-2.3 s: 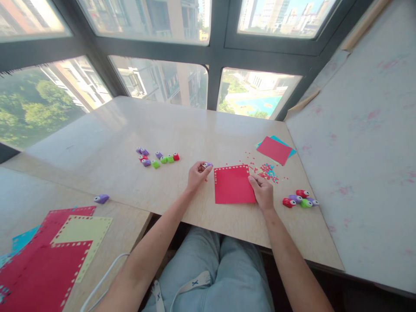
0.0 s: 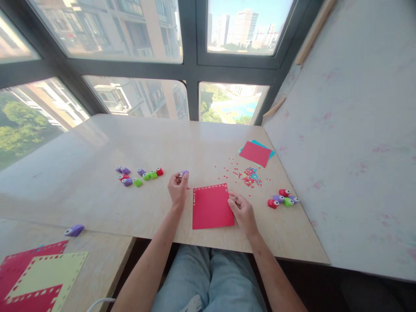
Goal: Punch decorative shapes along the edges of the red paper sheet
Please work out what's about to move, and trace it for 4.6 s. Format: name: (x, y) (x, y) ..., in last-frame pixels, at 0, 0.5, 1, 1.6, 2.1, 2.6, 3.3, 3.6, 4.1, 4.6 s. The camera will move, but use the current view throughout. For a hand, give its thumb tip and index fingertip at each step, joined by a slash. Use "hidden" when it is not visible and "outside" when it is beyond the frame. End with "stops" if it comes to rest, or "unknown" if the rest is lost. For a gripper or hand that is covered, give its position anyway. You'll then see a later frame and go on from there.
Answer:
red paper sheet with punched edges: (212, 207) (212, 222) (210, 212) (209, 215) (215, 212) (211, 216) (212, 214) stops
purple craft punch: (183, 174) (237, 198) (277, 229) (288, 207) stops
green craft punch: (138, 183) (138, 183) (138, 183) (138, 183) (138, 183) (138, 183) (138, 183) (142, 185) (146, 185) (150, 185)
left hand: (187, 173)/(184, 175) (241, 204)/(240, 196) (279, 232)/(275, 228) (293, 210)/(288, 207) (219, 206)/(220, 203) (160, 191)/(160, 189) (145, 182)/(136, 182) (147, 186)/(141, 184) (149, 187)/(145, 181) (153, 187)/(151, 181)
right hand: (229, 200)/(227, 194) (227, 201)/(223, 203) (231, 202)/(227, 200) (226, 202)/(220, 197) (229, 200)/(224, 196) (227, 201)/(225, 199) (228, 201)/(227, 199) stops

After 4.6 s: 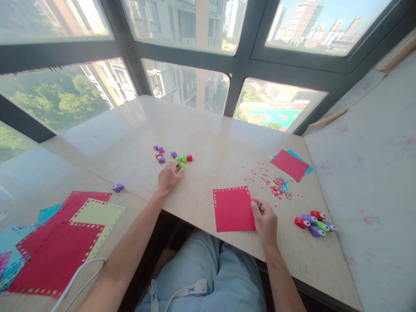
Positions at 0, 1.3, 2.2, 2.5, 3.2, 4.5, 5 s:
red paper sheet with punched edges: (233, 209) (236, 195) (236, 187) (236, 187) (235, 188) stops
green craft punch: (180, 166) (209, 178) (216, 180) stops
left hand: (182, 169)/(181, 164) (208, 181)/(213, 175) (213, 182)/(216, 178) (213, 182)/(217, 177) (214, 184)/(219, 180) (208, 173)/(207, 173) (208, 174)/(204, 182)
right hand: (254, 202)/(251, 200) (251, 191)/(251, 192) (252, 185)/(250, 185) (251, 185)/(250, 185) (249, 185)/(247, 184) stops

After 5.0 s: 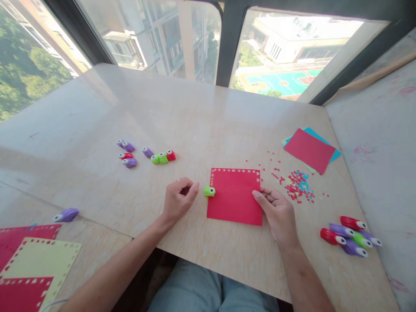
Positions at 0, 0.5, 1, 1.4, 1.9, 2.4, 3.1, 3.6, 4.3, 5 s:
left hand: (197, 184)/(192, 194) (200, 184)/(191, 198) (203, 187)/(199, 194) (211, 184)/(200, 194) (216, 191)/(201, 197) (217, 192)/(201, 192) (217, 191)/(201, 188) (217, 191)/(202, 187) (216, 191)/(200, 190) (216, 193)/(208, 185)

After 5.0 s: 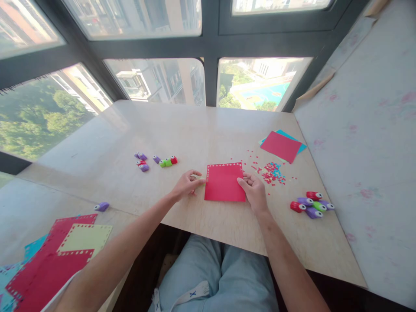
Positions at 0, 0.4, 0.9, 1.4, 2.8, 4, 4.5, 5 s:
red paper sheet with punched edges: (225, 182) (227, 181) (221, 188) (227, 185) hidden (221, 194) stops
green craft punch: (200, 180) (200, 181) (192, 175) (191, 176) (302, 235) (318, 219) (319, 219) (329, 218)
purple craft punch: (327, 205) (327, 205) (327, 205) (327, 205) (327, 205) (329, 204) (328, 204) (332, 198)
left hand: (207, 181)/(202, 178) (205, 186)/(203, 182) (195, 175)/(193, 174) (194, 175)/(192, 176) (304, 246)/(296, 238) (324, 232)/(328, 192) (333, 236)/(331, 199) (343, 229)/(335, 196)

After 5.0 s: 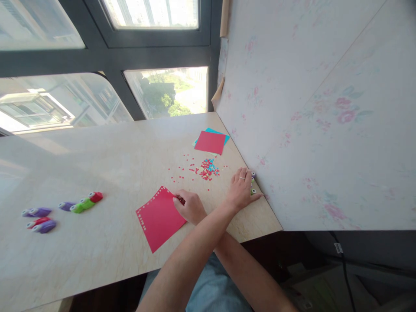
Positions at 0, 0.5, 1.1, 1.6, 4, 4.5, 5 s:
green craft punch: (252, 192) hidden hidden (263, 196) stops
left hand: (263, 195)/(252, 172) (269, 191)/(254, 167) (255, 176)/(248, 167) (231, 170)/(235, 166) (252, 193)/(248, 175) (238, 194)/(238, 180) (154, 206)/(160, 202)

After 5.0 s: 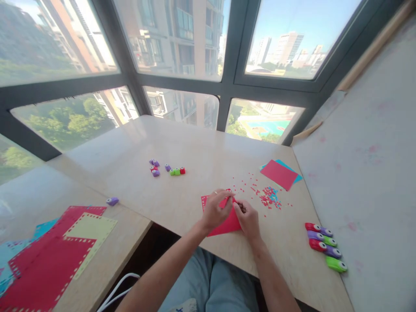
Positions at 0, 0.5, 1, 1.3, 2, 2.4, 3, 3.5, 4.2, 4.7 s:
red paper sheet with punched edges: (222, 217) (224, 209) (223, 210) (223, 211) (222, 211) (222, 210) (223, 209) (225, 208) (227, 206) (227, 205)
red craft punch: (182, 171) (182, 171) (182, 171) (182, 171) (182, 171) (186, 174) (196, 188) (205, 197) stops
left hand: (230, 198)/(235, 197) (169, 179)/(168, 170) (173, 177)/(172, 168) (174, 178)/(173, 170) (183, 176)/(181, 168) (186, 176)/(186, 171) (199, 190)/(195, 187) (208, 202)/(206, 195) (201, 198)/(207, 190) (205, 199)/(208, 194)
right hand: (235, 204)/(233, 203) (237, 202)/(237, 202) (237, 202)/(237, 202) (236, 203)/(237, 203) (236, 203)/(236, 204) (236, 203)/(237, 203) (238, 202)/(238, 202) (240, 201)/(240, 201) (243, 200)/(242, 201) (243, 199)/(243, 199)

